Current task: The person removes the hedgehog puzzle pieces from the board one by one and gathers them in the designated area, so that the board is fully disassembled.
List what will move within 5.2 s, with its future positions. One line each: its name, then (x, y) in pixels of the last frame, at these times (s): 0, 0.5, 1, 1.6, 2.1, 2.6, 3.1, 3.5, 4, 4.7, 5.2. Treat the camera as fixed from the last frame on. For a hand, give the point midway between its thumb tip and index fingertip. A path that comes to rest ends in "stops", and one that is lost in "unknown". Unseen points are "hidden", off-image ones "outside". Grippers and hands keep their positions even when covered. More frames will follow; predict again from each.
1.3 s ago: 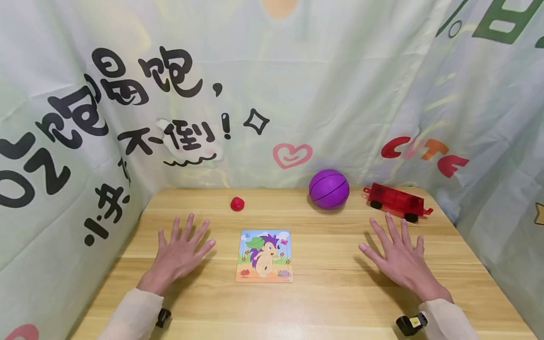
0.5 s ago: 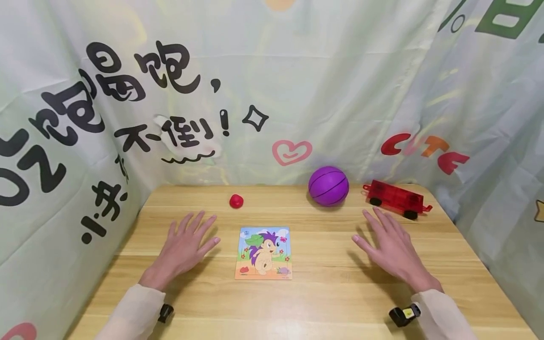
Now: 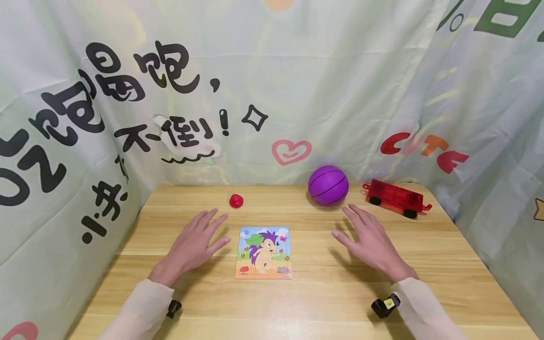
left hand: (232, 228) (252, 233) (265, 247) (269, 256) stops
right hand: (343, 221) (318, 219) (297, 228) (285, 238) stops

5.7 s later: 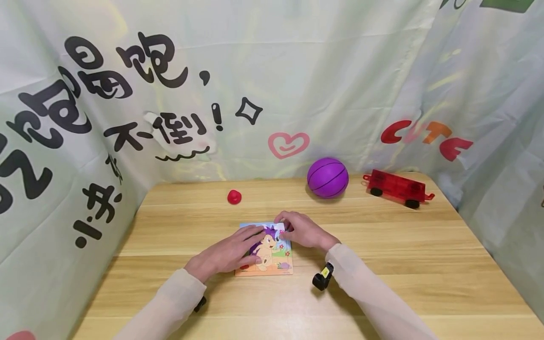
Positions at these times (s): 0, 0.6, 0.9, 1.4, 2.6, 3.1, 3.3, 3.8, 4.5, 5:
puzzle piece with pink butterfly: (280, 230) (280, 227) (296, 228) (328, 223) (370, 219) stops
right hand: (281, 231) (287, 225) (302, 225) (335, 219) (378, 216) (376, 216) (376, 217) (373, 214) (326, 223) (293, 223)

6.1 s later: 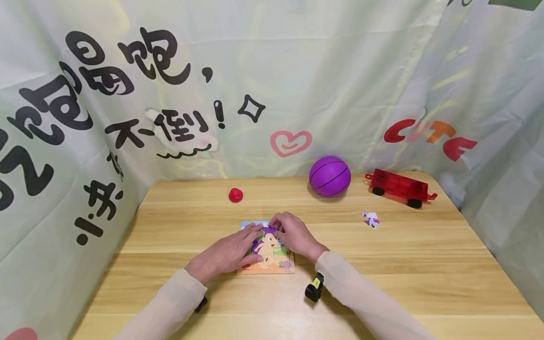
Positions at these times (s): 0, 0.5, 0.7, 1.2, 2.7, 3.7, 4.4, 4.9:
puzzle piece with purple spikes: (267, 230) (267, 230) (267, 230) (267, 230) (267, 229) (267, 229) (302, 222) (329, 217)
right hand: (276, 231) (276, 230) (276, 231) (276, 230) (273, 231) (275, 227) (314, 221) (342, 215)

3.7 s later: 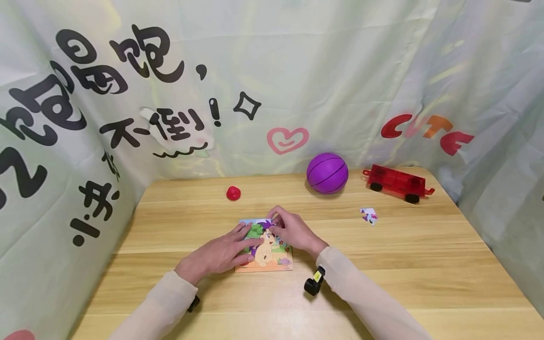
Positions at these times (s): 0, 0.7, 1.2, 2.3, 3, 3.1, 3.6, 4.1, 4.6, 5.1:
puzzle piece with purple spikes: (264, 227) (300, 220) (327, 214) (344, 218) stops
right hand: (273, 225) (311, 218) (340, 212) (358, 219) (362, 218) (362, 217) (361, 218) (365, 211) (365, 212) (361, 218)

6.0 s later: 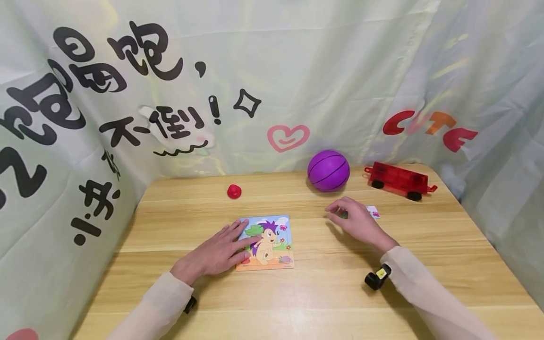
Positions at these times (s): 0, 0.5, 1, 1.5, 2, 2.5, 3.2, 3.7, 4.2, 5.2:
right hand: (333, 214) (300, 216) (266, 223) (258, 228) (258, 227) (262, 230) (260, 228) (258, 233) stops

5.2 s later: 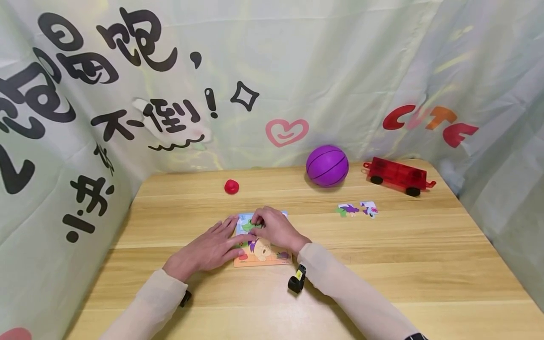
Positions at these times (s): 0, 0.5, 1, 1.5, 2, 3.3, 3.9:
puzzle piece with sky and green leaves: (246, 223) (246, 223) (246, 222) (258, 212) (292, 208) (327, 215) (326, 216)
right hand: (255, 230) (255, 228) (255, 221) (268, 215) (301, 211) (338, 216) (338, 219)

